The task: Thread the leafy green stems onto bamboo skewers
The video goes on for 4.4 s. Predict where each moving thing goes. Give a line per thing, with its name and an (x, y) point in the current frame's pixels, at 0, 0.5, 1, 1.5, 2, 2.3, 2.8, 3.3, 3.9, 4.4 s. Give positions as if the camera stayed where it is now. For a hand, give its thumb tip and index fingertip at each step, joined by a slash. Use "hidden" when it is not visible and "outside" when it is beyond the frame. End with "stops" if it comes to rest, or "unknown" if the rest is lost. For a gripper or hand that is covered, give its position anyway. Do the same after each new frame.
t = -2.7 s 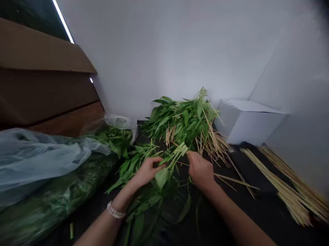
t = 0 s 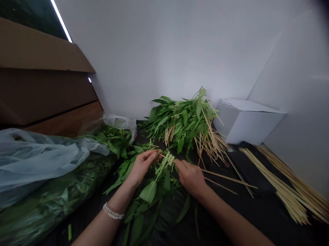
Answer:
leafy green stem: hidden hidden hidden hidden hidden (149, 153) (149, 155) (154, 157) (156, 158) (156, 159)
left hand: (159, 154)/(160, 151) (160, 156)/(160, 157) (161, 159)/(160, 158) (163, 159)/(163, 159) (154, 159)/(160, 149) (150, 150)/(151, 145) (150, 148)/(150, 145) (156, 152)/(157, 149) (159, 154)/(158, 151) (159, 156)/(159, 154)
right hand: (180, 166)/(175, 162) (180, 167)/(174, 163) (179, 169)/(173, 164) (179, 167)/(173, 164) (185, 161)/(183, 162) (184, 162)/(182, 164) (182, 163)/(178, 162) (180, 165)/(174, 160) (178, 166)/(173, 161) (178, 168)/(172, 163)

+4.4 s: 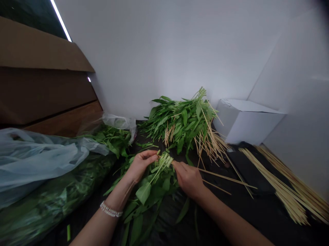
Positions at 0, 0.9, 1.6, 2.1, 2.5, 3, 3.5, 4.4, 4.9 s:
bamboo skewer with leafy greens: (192, 174) (180, 157) (201, 137) (189, 144) (165, 159) (192, 123) (216, 125) (214, 128) hidden
thin bamboo skewer: hidden hidden hidden hidden hidden (209, 172) (209, 172) (212, 170) (195, 159)
leafy green stem: (156, 159) (144, 152) hidden hidden hidden hidden hidden hidden hidden
left hand: (159, 156)/(158, 154) (152, 149)/(153, 147) (158, 157)/(157, 157) (160, 161)/(162, 163) (154, 153)/(159, 153) (165, 161)/(167, 158) (164, 160)/(166, 159) (162, 159)/(163, 157) (160, 161)/(163, 159)
right hand: (177, 168)/(172, 163) (182, 159)/(180, 155) (205, 146)/(201, 143) (192, 153)/(188, 148) (177, 166)/(171, 160) (203, 141)/(198, 139) (216, 138)/(218, 131) (186, 159)/(186, 161) (184, 158)/(179, 153)

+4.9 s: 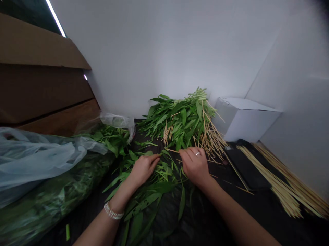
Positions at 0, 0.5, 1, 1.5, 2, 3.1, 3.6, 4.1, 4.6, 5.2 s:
thin bamboo skewer: (194, 157) (193, 157) (172, 178) (194, 169) (197, 172) (197, 176) (195, 177) (193, 175) (194, 173) (195, 163)
leafy green stem: hidden hidden hidden (146, 149) (155, 158) (156, 161) (159, 163) (159, 162) (160, 162) (169, 153)
left hand: (159, 159)/(162, 157) (156, 158)/(159, 155) (154, 160)/(157, 156) (147, 146)/(149, 139) (157, 152)/(157, 149) (159, 155)/(158, 155) (163, 158)/(162, 159) (163, 158)/(161, 159) (163, 159)/(162, 159) (160, 155)/(161, 153)
right hand: (183, 156)/(178, 152) (181, 157)/(177, 152) (169, 182)/(165, 179) (169, 171)/(165, 166) (176, 164)/(169, 156) (175, 165)/(169, 158) (174, 166)/(167, 159) (172, 165)/(167, 159) (174, 163)/(169, 158) (183, 155)/(177, 149)

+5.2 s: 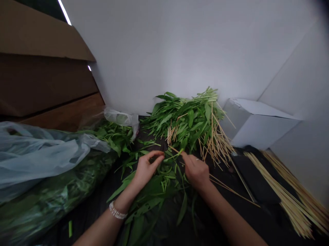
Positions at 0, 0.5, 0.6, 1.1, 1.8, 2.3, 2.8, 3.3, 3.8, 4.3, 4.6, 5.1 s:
thin bamboo skewer: (200, 169) (222, 160) (224, 160) (222, 163) (200, 170) (198, 174) (201, 173) (202, 173) (200, 173) (197, 173) stops
leafy green stem: (174, 156) (197, 148) (200, 148) (198, 153) (173, 162) (168, 165) (171, 164) (172, 164) (171, 164) (169, 165) stops
leafy green stem: hidden hidden hidden hidden (147, 146) (156, 151) hidden hidden hidden hidden hidden hidden
leafy green stem: hidden hidden hidden hidden hidden hidden hidden (148, 150) (151, 150) (160, 153) stops
left hand: (164, 157)/(165, 155) (170, 165)/(174, 164) (170, 166)/(174, 165) (161, 162)/(157, 165) (150, 147)/(150, 147) (158, 153)/(158, 150) (158, 161)/(159, 153) (154, 150)/(155, 146) (152, 149)/(152, 147) (160, 156)/(161, 150) stops
right hand: (189, 160)/(182, 152) (212, 149)/(210, 142) (217, 148)/(214, 141) (212, 151)/(211, 144) (188, 162)/(183, 157) (182, 166)/(176, 159) (184, 165)/(180, 159) (185, 165)/(181, 158) (183, 166)/(179, 160) (183, 166)/(177, 159) stops

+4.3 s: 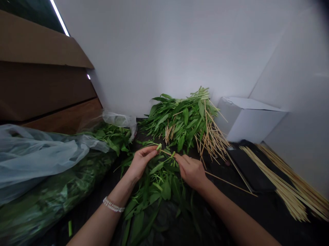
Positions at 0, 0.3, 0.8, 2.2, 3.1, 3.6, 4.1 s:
thin bamboo skewer: (193, 167) (192, 167) (193, 167) (208, 162) (196, 166) (194, 166) (193, 167)
leafy green stem: (167, 161) (166, 161) (166, 161) (183, 149) hidden hidden hidden
leafy green stem: (157, 150) (158, 151) (159, 151) (186, 145) hidden hidden hidden
leafy green stem: hidden hidden hidden hidden (152, 161) (156, 151) (158, 153)
left hand: (158, 152)/(158, 148) (160, 153)/(159, 148) (159, 153)/(158, 149) (154, 149)/(156, 147) (158, 160)/(160, 156) (158, 152)/(160, 150) (160, 152)/(161, 149)
right hand: (180, 161)/(174, 155) (180, 161)/(174, 155) (179, 162)/(173, 156) (197, 150)/(192, 146) (182, 158)/(178, 155) (179, 161)/(174, 157) (179, 161)/(174, 156)

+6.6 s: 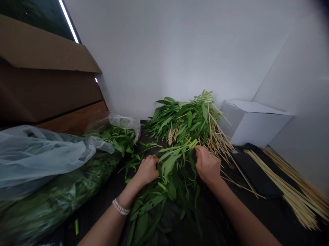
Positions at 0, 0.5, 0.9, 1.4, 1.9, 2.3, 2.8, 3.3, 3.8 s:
thin bamboo skewer: (210, 161) (206, 163) (203, 167) (199, 169) (199, 170) (199, 172) (198, 173) (202, 167) (200, 174)
leafy green stem: hidden (147, 153) (152, 149) (161, 153) (162, 154) (163, 155) (165, 157) (173, 152) hidden
left hand: (159, 169)/(161, 169) (155, 151)/(155, 147) (154, 147)/(154, 145) (163, 155)/(162, 152) (164, 156)/(162, 153) (166, 157)/(163, 155) (165, 158)/(164, 157) (156, 148)/(158, 150) (132, 142)/(135, 142)
right hand: (198, 151)/(195, 148) (193, 154)/(190, 152) (188, 159)/(183, 157) (183, 163)/(178, 159) (183, 163)/(178, 159) (182, 164)/(177, 160) (181, 165)/(176, 161) (187, 159)/(183, 157) (181, 169)/(178, 170)

